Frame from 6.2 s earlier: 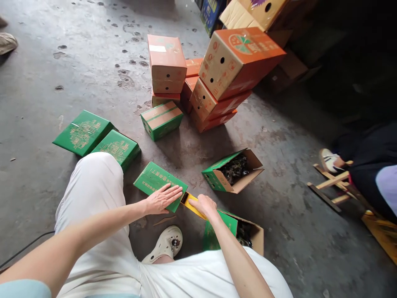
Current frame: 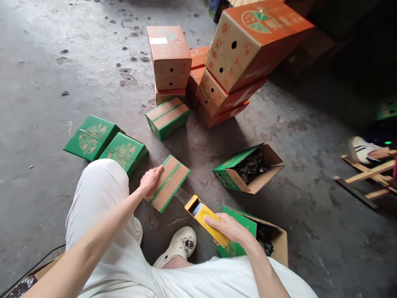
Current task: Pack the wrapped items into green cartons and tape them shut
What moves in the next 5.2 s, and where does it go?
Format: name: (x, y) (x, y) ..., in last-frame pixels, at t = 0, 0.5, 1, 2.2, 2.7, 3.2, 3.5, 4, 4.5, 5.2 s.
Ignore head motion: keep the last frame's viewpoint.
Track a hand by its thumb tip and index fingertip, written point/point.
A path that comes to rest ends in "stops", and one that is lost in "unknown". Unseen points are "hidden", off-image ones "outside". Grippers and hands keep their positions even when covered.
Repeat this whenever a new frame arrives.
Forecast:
yellow tape dispenser: (205, 219) (217, 226) (188, 201) (213, 183) (203, 181) (190, 178) (174, 187) (164, 173) (186, 179) (248, 172)
green carton: (166, 183) (166, 183) (164, 182) (182, 196) (185, 184) (191, 133) stops
green carton: (248, 168) (248, 168) (248, 168) (248, 168) (248, 168) (248, 168) (250, 170) (209, 188) (197, 206) (197, 206)
left hand: (161, 166)/(161, 169) (161, 166)/(159, 169) (161, 166)/(159, 172) (181, 193)/(176, 179) (166, 182)/(167, 185) (184, 183)/(188, 186) (179, 185)/(176, 190) (167, 172)/(166, 178) (184, 197)/(184, 187) (165, 195)/(160, 180)
right hand: (203, 216)/(209, 226) (214, 226)/(224, 238) (183, 196)/(186, 205) (209, 176)/(208, 183) unknown

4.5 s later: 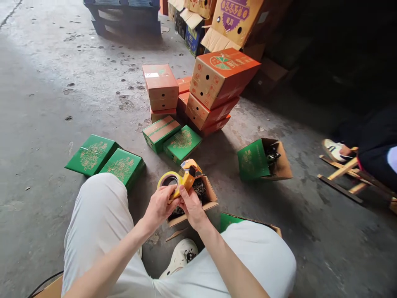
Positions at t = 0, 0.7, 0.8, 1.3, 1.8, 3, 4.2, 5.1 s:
yellow tape dispenser: (180, 181) (232, 172) (234, 175) (206, 192) (201, 178) (199, 176) stops
green carton: (192, 203) (192, 203) (192, 203) (175, 202) (172, 205) stops
left hand: (180, 198)/(179, 190) (162, 200)/(157, 187) (160, 206)/(157, 197) (157, 192)/(152, 181) (174, 205)/(182, 194) (193, 212)/(188, 203) (173, 200)/(181, 193) (176, 213)/(186, 205)
right hand: (181, 184)/(177, 179) (225, 175)/(225, 179) (226, 182)/(234, 185) (201, 190)/(203, 196) (198, 186)/(202, 188) (196, 186)/(201, 186) stops

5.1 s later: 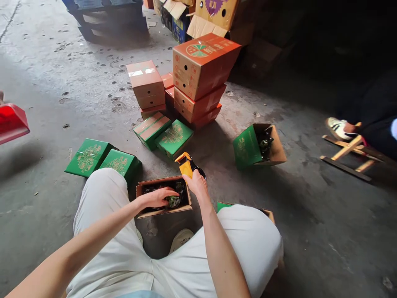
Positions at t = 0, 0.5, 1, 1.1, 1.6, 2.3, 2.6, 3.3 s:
left hand: (169, 203)/(179, 195) (174, 200)/(179, 194) (154, 202)/(158, 203) (153, 201)/(158, 201) (158, 191)/(164, 189) (162, 191)/(172, 186) (160, 195)/(170, 187) (169, 205)/(168, 198)

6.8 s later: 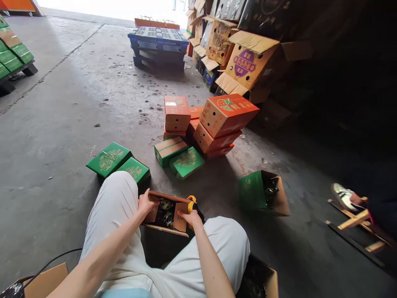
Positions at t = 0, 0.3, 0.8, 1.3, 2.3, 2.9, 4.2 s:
yellow tape dispenser: (194, 206) (193, 206) (195, 204) (197, 202) (179, 196) (178, 196) (182, 199)
left hand: (157, 202)/(149, 190) (160, 200)/(149, 186) (158, 194)/(148, 189) (157, 203)/(153, 198) (167, 224)/(166, 200) (167, 214)/(164, 195) (166, 214)/(168, 200)

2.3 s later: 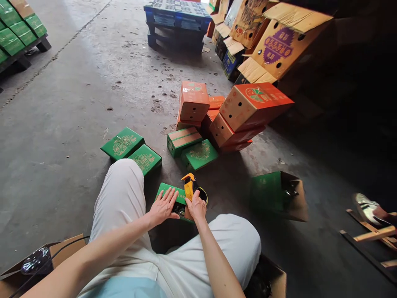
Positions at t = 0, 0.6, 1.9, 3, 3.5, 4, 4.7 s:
yellow tape dispenser: (192, 189) (191, 189) (194, 193) (182, 204) (179, 205) (174, 202) (175, 208)
left hand: (178, 214)/(178, 192) (178, 205)/(177, 186) (178, 205)/(180, 191) (171, 196)/(178, 189) (170, 187)/(170, 192) (163, 183)/(163, 186) (150, 178)/(153, 180)
right hand: (187, 199)/(194, 193) (187, 199)/(194, 195) (188, 198)/(194, 198) (182, 204)/(181, 206) (180, 206)/(180, 207) (175, 202)/(179, 208) (177, 206)/(186, 215)

